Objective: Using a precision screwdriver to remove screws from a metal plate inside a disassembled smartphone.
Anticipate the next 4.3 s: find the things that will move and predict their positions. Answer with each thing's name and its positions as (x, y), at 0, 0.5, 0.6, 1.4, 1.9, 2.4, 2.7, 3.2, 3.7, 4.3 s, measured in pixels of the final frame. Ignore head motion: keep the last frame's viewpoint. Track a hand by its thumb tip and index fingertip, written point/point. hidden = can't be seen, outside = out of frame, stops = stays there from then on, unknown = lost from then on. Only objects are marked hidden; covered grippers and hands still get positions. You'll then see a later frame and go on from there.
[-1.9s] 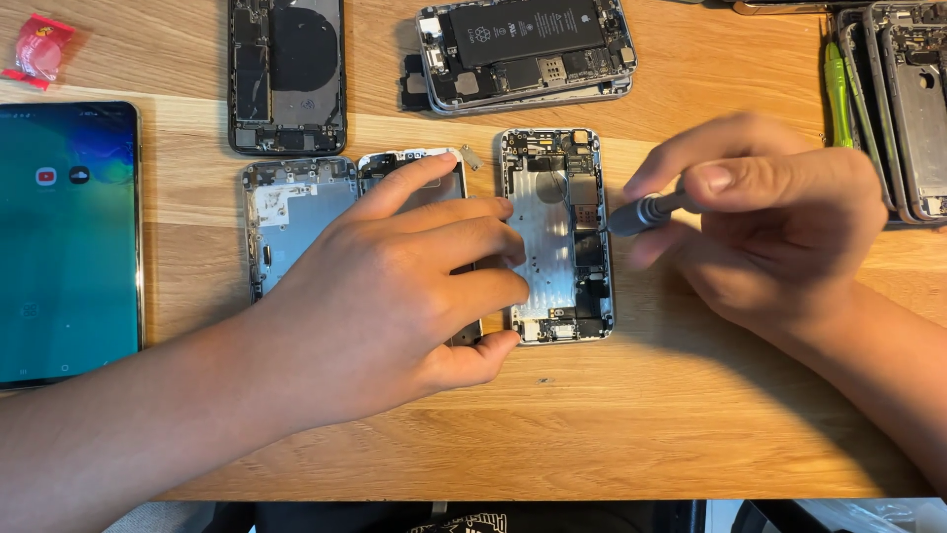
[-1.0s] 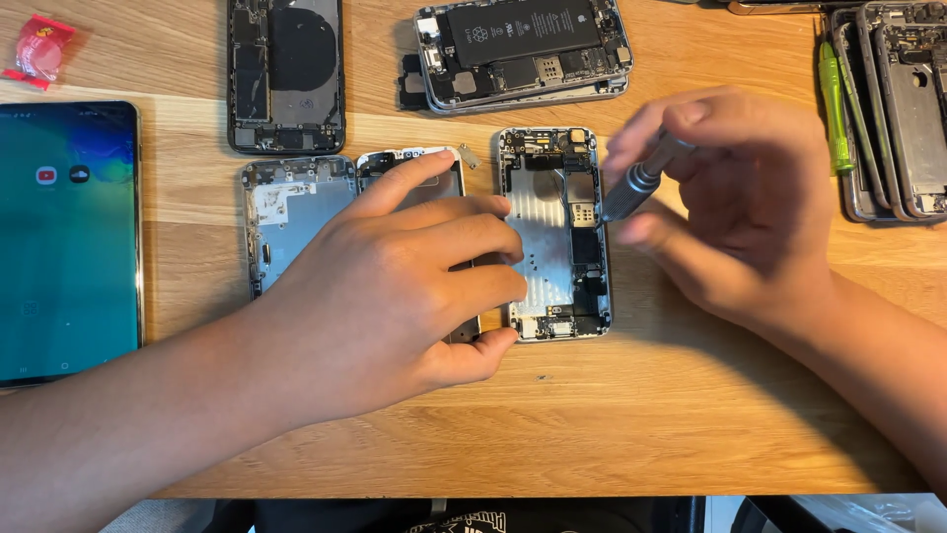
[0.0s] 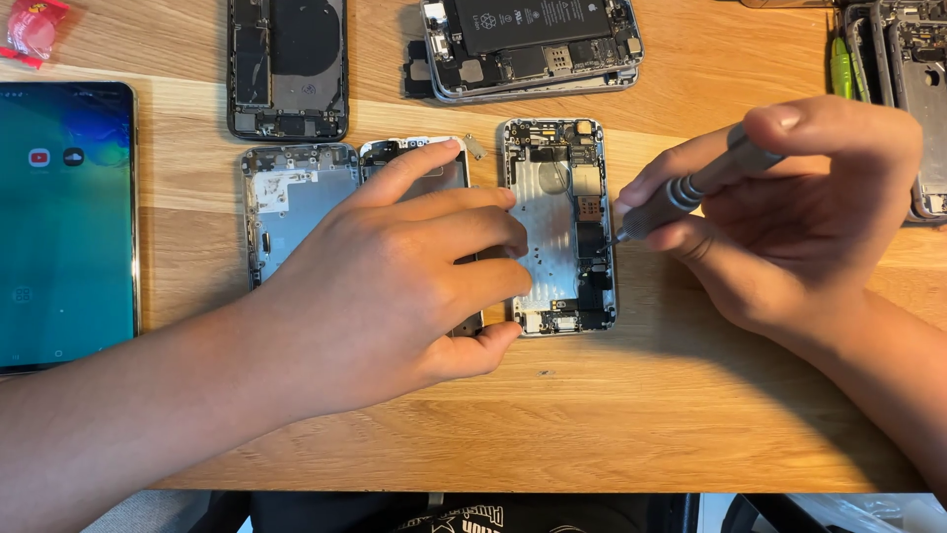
gray precision screwdriver: (690, 190) (667, 230) (681, 191) (725, 90) (711, 135) (717, 69) (691, 82) (678, 92) (672, 102) (667, 118)
left hand: (512, 322)/(507, 297) (512, 320)/(510, 299) (512, 322)/(511, 301) (526, 341)/(515, 323) (541, 323)/(565, 280) (539, 325)/(567, 278) (537, 339)/(569, 289) stops
right hand: (664, 224)/(779, 140) (654, 271)/(748, 176) (663, 236)/(760, 132) (686, 138)/(807, 17) (675, 179)/(794, 73) (672, 97)/outside (650, 111)/(767, 10) (642, 118)/(744, 21) (632, 130)/(736, 37) (646, 138)/(739, 77)

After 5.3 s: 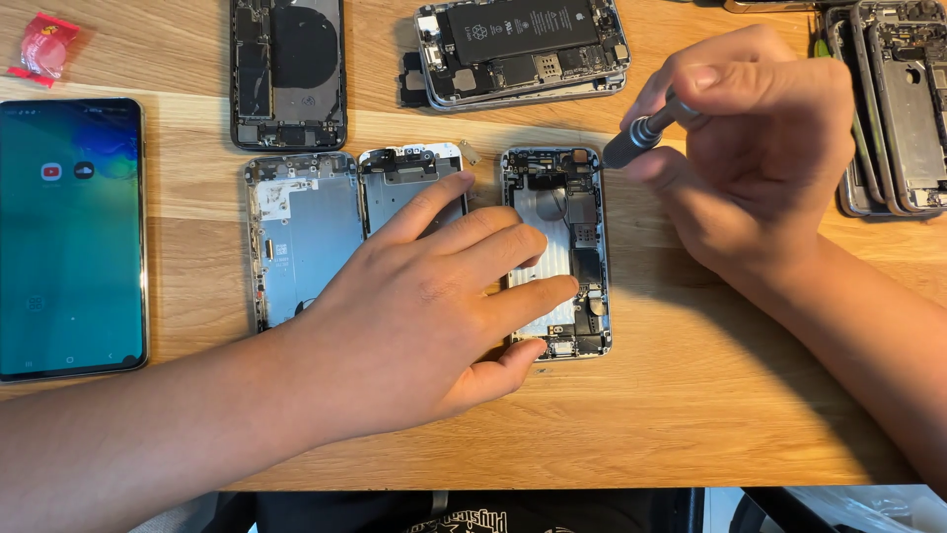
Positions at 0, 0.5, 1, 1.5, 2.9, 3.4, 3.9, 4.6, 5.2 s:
gray precision screwdriver: (645, 132) (684, 107) (620, 191) (625, 195) (649, 129) (646, 118) (642, 118) (674, 102) (627, 239)
left hand: (535, 337)/(562, 288) (501, 276)/(506, 279) (486, 281)/(494, 281) (484, 268)/(494, 272) (527, 322)/(569, 268) (527, 320)/(570, 266) (524, 322)/(570, 265) stops
right hand: (634, 159)/(714, 90) (638, 134)/(760, 48) (603, 245)/(673, 127) (607, 249)/(679, 134) (656, 134)/(706, 89) (634, 154)/(701, 66) (632, 137)/(681, 67) (643, 122)/(735, 37) (625, 277)/(673, 196)

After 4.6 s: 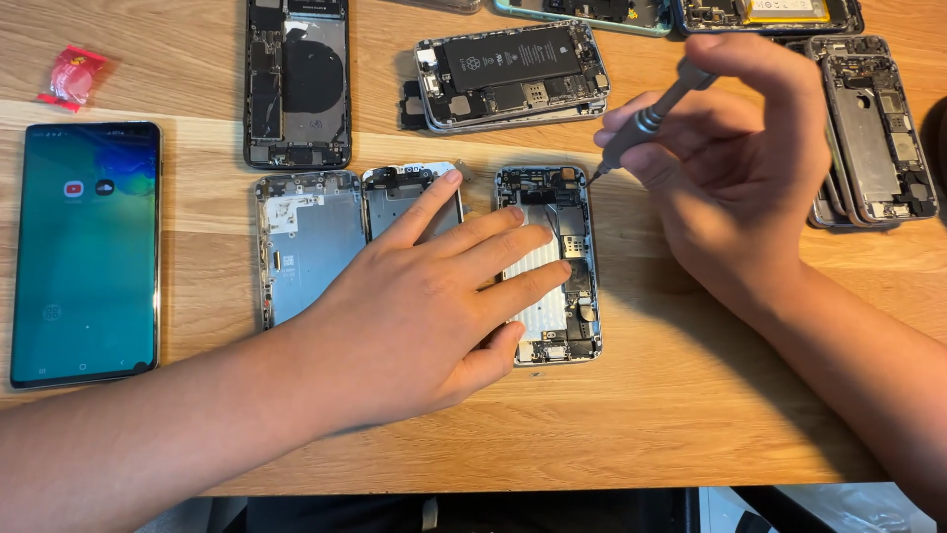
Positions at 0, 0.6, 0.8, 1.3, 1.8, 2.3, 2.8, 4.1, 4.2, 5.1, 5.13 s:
gray precision screwdriver: (647, 121) (611, 243) (610, 244) (607, 244) (611, 241) (609, 242) (606, 249) (606, 295) (606, 299) (608, 291) (608, 291)
left hand: (517, 325)/(561, 271) (512, 323)/(561, 266) (510, 322)/(558, 266) (512, 322)/(557, 266) (511, 322)/(558, 265) (511, 320)/(557, 267) (512, 322)/(552, 273) (507, 333)/(538, 286) (507, 324)/(547, 275) (508, 333)/(528, 296) (507, 332)/(533, 289)
right hand: (621, 139)/(694, 65) (611, 279)/(649, 203) (612, 284)/(650, 202) (606, 280)/(646, 202) (613, 275)/(657, 197) (611, 282)/(647, 201) (610, 284)/(646, 207) (623, 324)/(608, 312) (615, 323)/(637, 313) (611, 312)/(632, 296) (612, 313)/(632, 298)

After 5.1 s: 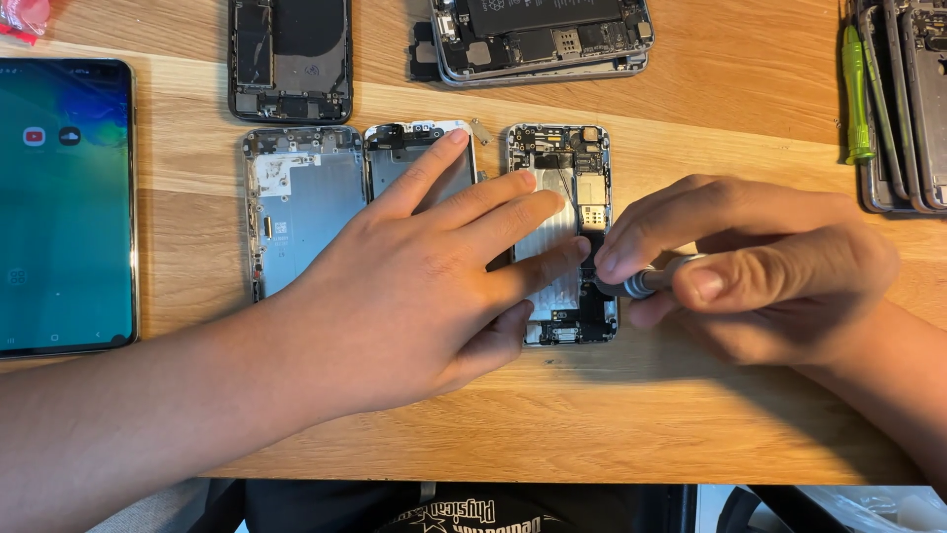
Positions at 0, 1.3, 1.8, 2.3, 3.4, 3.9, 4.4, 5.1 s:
gray precision screwdriver: (644, 281) (611, 206) (602, 211) (654, 204) (664, 221) (661, 224) (647, 238) (624, 261)
left hand: (523, 320)/(553, 272) (501, 266)/(528, 240) (517, 281)/(534, 246) (550, 283)/(548, 271) (550, 279)/(550, 274) (530, 268)/(522, 268) (528, 267)/(523, 274) (521, 272)/(526, 276)
right hand: (644, 305)/(677, 293) (591, 236)/(674, 153) (593, 246)/(661, 161) (620, 223)/(776, 145) (630, 227)/(791, 143) (648, 258)/(752, 162) (642, 273)/(694, 194) (654, 282)/(660, 251)

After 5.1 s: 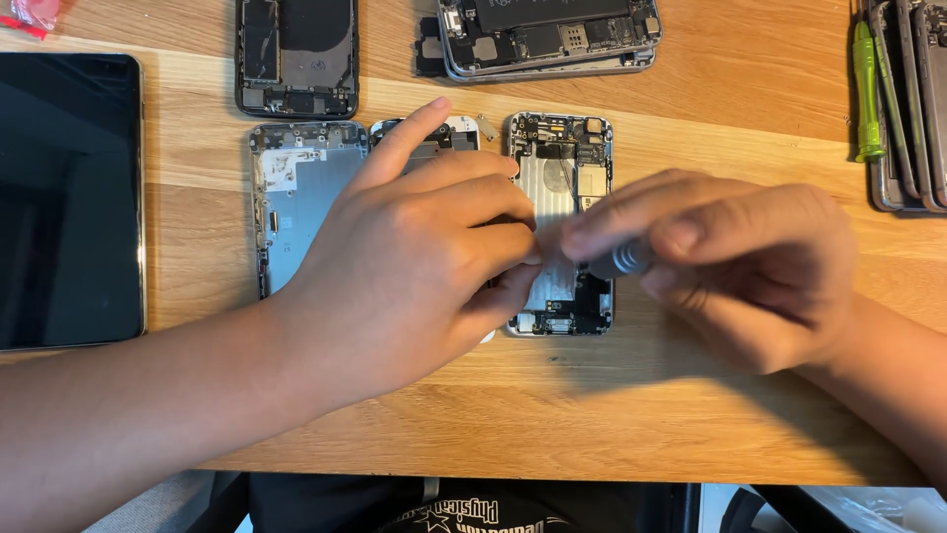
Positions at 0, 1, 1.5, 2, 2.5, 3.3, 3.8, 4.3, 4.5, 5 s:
gray precision screwdriver: (630, 256) (679, 180) (702, 46) (686, 64) (681, 72) (674, 102) (670, 95) (756, 192) (728, 216) (711, 219)
left hand: (527, 267)/(531, 271) (535, 257)/(523, 280) (534, 267)/(512, 296) (539, 268)/(506, 302) (537, 268)/(508, 306) (539, 270)/(516, 296) (541, 268)/(512, 302) (574, 274)/(565, 282) (579, 273)/(574, 273) (581, 280)/(573, 268)
right hand: (661, 277)/(668, 246) (661, 210)/(775, 113) (675, 79)/outside (655, 90)/outside (650, 98)/outside (614, 137)/(755, 43) (667, 109)/(745, 38) (708, 246)/outside (678, 243)/(835, 122) (656, 238)/(818, 118)

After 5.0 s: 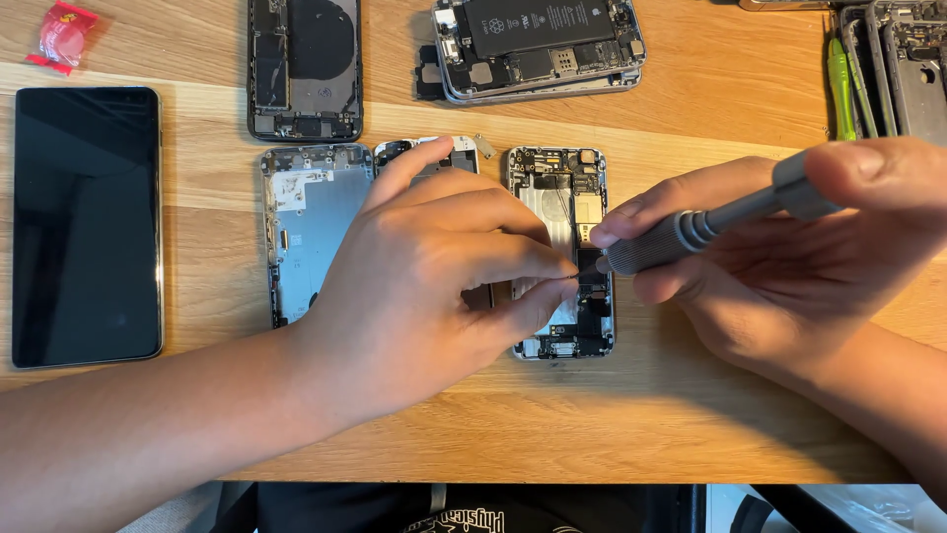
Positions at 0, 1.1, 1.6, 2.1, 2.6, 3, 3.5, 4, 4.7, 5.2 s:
gray precision screwdriver: (695, 228) (719, 146) (681, 206) (634, 240) (633, 241) (628, 270) (628, 275) (636, 288) (635, 236) (597, 238)
left hand: (577, 288)/(569, 277) (537, 294)/(579, 273) (530, 286)/(567, 255) (523, 286)/(557, 267) (524, 292)/(557, 270) (518, 291)/(551, 277) (517, 297)/(561, 268) (513, 282)/(556, 258) (494, 268)/(509, 251) (510, 265)/(512, 260)
right hand: (646, 247)/(785, 136) (691, 195)/(811, 49) (654, 236)/(774, 144) (648, 269)/(681, 197) (646, 273)/(677, 200) (597, 321)/(673, 260) (595, 328)/(675, 269) (658, 297)/(668, 300) (637, 245)/(688, 174) (587, 263)/(635, 194)

